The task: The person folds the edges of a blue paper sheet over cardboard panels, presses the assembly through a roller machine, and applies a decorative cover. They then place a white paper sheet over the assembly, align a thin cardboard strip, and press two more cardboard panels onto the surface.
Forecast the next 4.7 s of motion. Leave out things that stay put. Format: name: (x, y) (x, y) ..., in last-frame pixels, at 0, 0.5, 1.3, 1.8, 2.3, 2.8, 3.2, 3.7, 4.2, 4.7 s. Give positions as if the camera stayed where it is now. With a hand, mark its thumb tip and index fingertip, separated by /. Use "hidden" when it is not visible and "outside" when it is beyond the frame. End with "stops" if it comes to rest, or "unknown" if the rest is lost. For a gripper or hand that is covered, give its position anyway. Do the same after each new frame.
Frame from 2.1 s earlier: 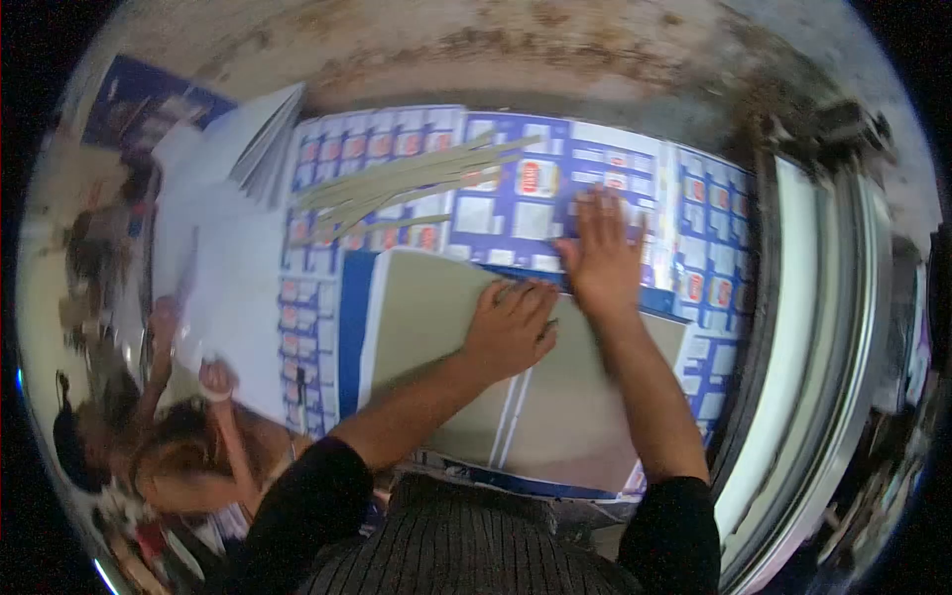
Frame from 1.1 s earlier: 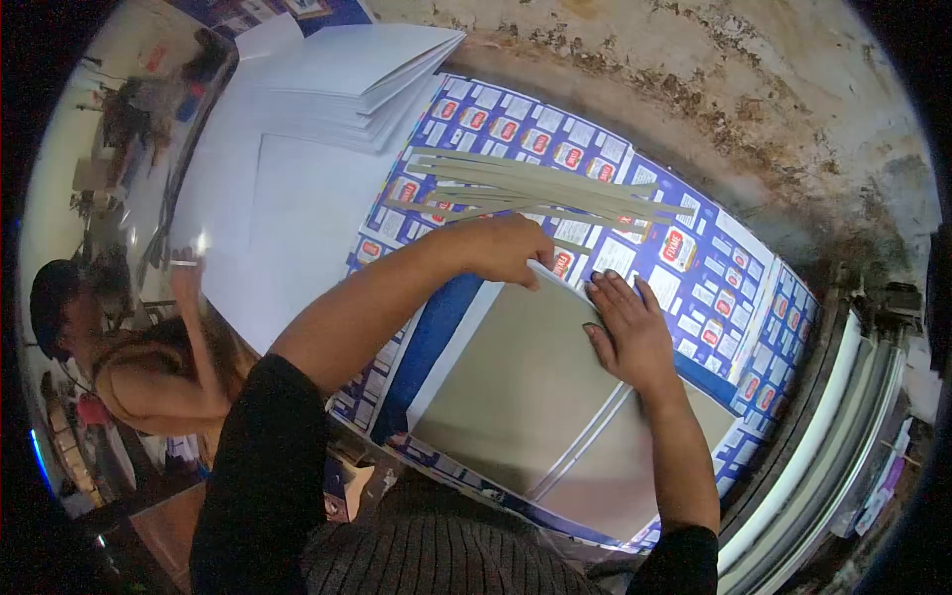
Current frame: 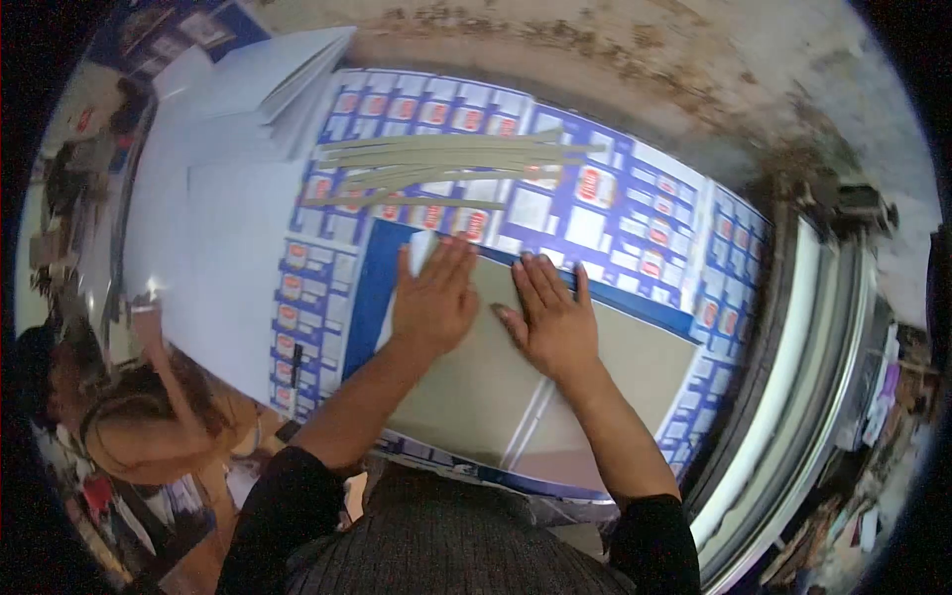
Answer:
left hand: (467, 284)/(468, 243) (472, 282)/(469, 244) (550, 316)/(560, 269) (497, 303)/(495, 255) (536, 486)/(549, 463) (542, 457)/(554, 434) (561, 470)/(568, 449) (564, 454)/(576, 442) (582, 453)/(585, 439) (577, 449)/(582, 432)
right hand: (506, 307)/(521, 261) (642, 346)/(675, 325) (636, 349)/(674, 325) (609, 328)/(630, 302) (584, 488)/(592, 474) (590, 479)/(595, 464) (595, 475)/(597, 460) (622, 468)/(631, 455) (606, 431)/(614, 423) (609, 422)/(632, 397)

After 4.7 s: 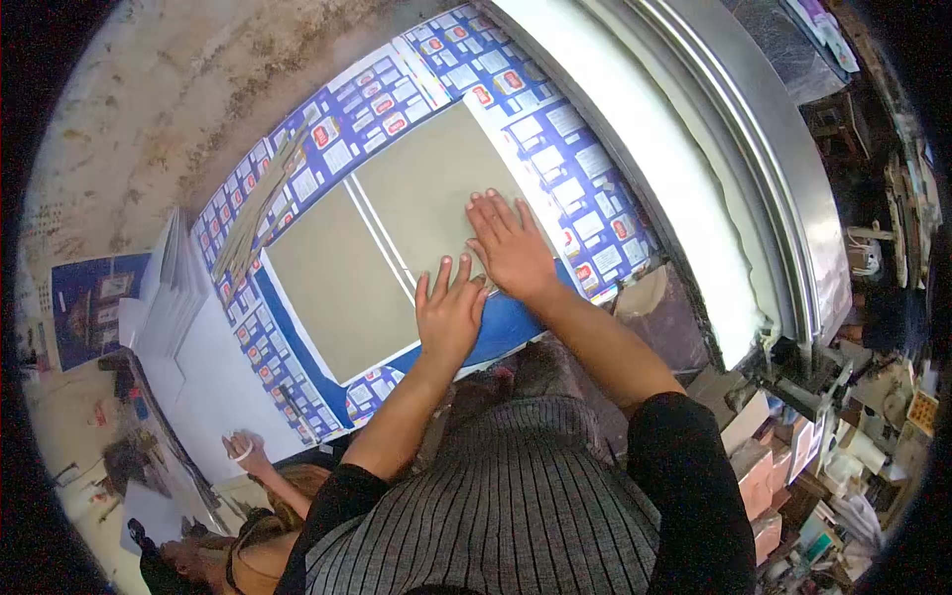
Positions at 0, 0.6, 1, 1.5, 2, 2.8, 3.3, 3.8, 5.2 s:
cardboard panels wrapped in blue paper (book cover): (391, 253) (388, 249) (385, 254) (379, 256) (379, 258) (370, 266) (375, 254) (384, 246) (384, 252)
left hand: (487, 289)/(477, 272) (467, 314)/(420, 255) (423, 323)/(373, 274) (383, 354)/(338, 309) (356, 373)/(314, 332) (337, 346)/(323, 322) (344, 325)/(325, 302) (397, 294)/(376, 266) (362, 336)/(342, 309)
right hand: (471, 243)/(465, 208) (450, 248)/(446, 214) (413, 280)/(403, 246) (373, 314)/(360, 284) (350, 325)/(348, 291) (345, 347)/(339, 310) (355, 321)/(343, 290) (406, 290)/(388, 259) (426, 281)/(429, 240)

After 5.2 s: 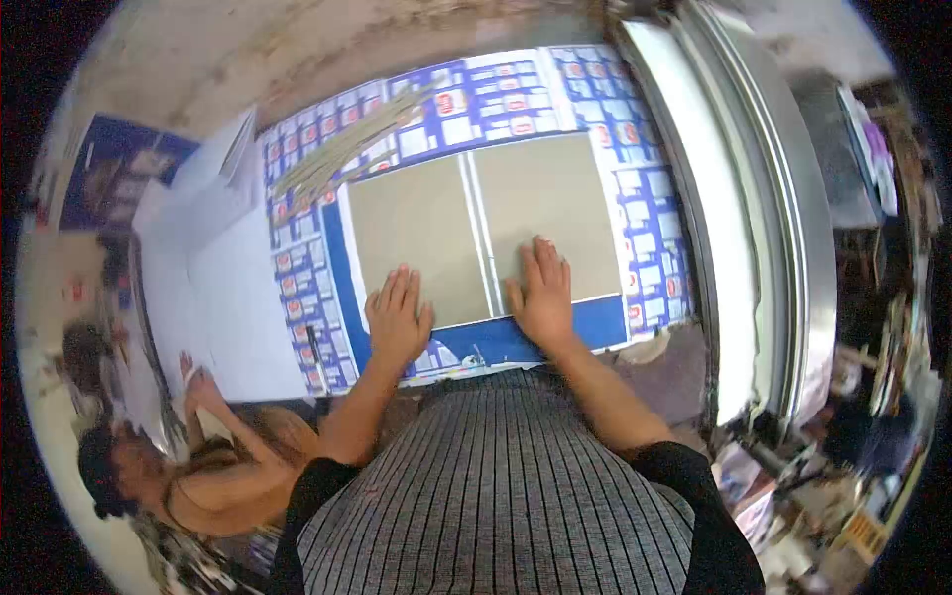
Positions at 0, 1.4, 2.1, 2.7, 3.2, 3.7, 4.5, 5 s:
cardboard panels wrapped in blue paper (book cover): (482, 235) (484, 261) (497, 261) (480, 250) (480, 247) (494, 256) (502, 257) (483, 253)
left hand: (426, 304)/(415, 272) (485, 158)/(470, 141) (532, 145)/(539, 127) (532, 140)/(538, 125) (539, 135)/(548, 120) (556, 242)/(586, 211) (587, 251)/(604, 239) (569, 220)/(584, 195)
right hand: (515, 275)/(531, 241) (589, 289)/(624, 285) (588, 288)/(618, 284) (587, 288)/(619, 281) (590, 290)/(626, 278) (603, 265)/(618, 247) (576, 293)/(606, 274) (570, 254)/(604, 234)

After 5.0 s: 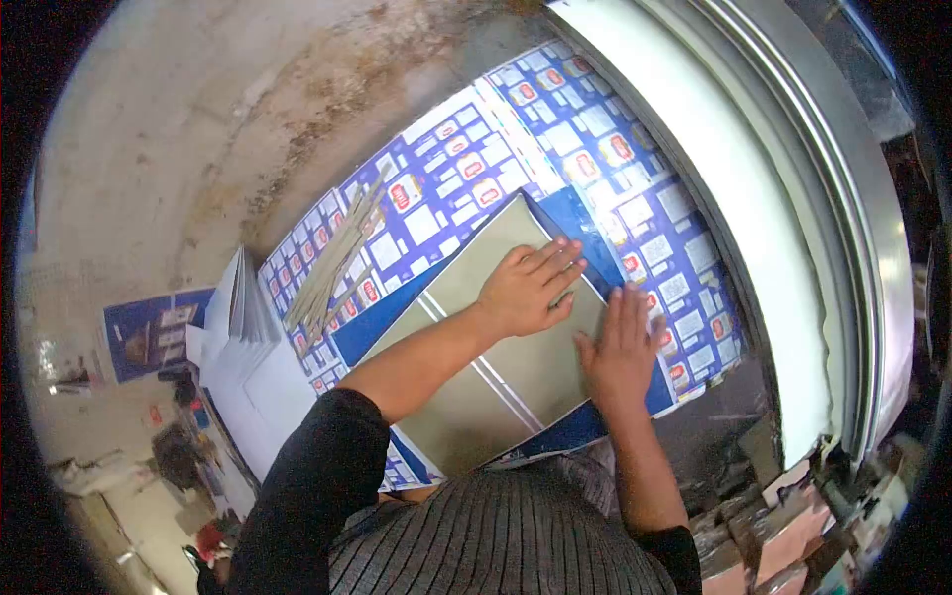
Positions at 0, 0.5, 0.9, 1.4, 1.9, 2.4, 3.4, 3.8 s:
cardboard panels wrapped in blue paper (book cover): (480, 364) (478, 361) (494, 376) (475, 366) (529, 405) (524, 388) stops
left hand: (570, 294)/(580, 257) (521, 239)/(531, 207) (523, 242)/(532, 215) (503, 235)/(498, 206) (453, 439)/(417, 432) (438, 429)/(414, 426) (437, 429)/(413, 428) (430, 432)/(408, 431)
right hand: (582, 331)/(619, 293) (517, 253)/(542, 210) (593, 390)/(628, 350) (527, 340)/(523, 291) (493, 314)/(489, 286) (413, 273)/(405, 263) (418, 265)/(406, 257) (412, 274)/(404, 262)

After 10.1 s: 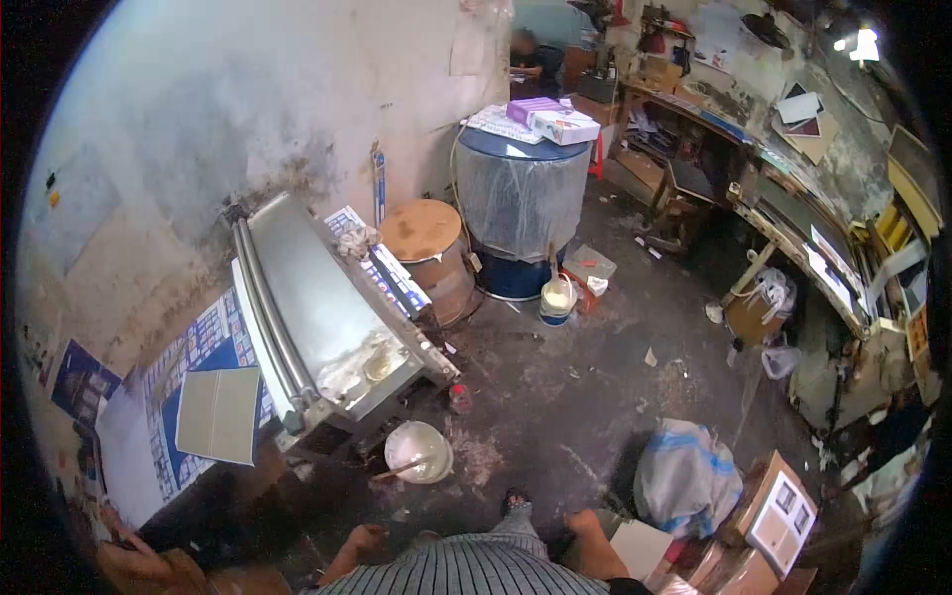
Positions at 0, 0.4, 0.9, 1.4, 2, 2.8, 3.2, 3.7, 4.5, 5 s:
left hand: (386, 532)/(383, 530) (375, 543)/(368, 543) (368, 559)/(365, 557) (368, 545)/(364, 544) (392, 562)/(388, 568) (399, 558)/(398, 571) (367, 555)/(375, 574) (341, 570)/(349, 594) (268, 580)/(274, 587) (189, 429)/(180, 419)
right hand: (564, 514)/(571, 514) (553, 487)/(560, 488) (532, 500)/(538, 500) (544, 102)/(558, 61) (565, 374)/(568, 363) (566, 410)/(569, 404) (557, 432)/(562, 429) (501, 494)/(508, 495) (316, 539)/(328, 528) (191, 369)/(196, 368)

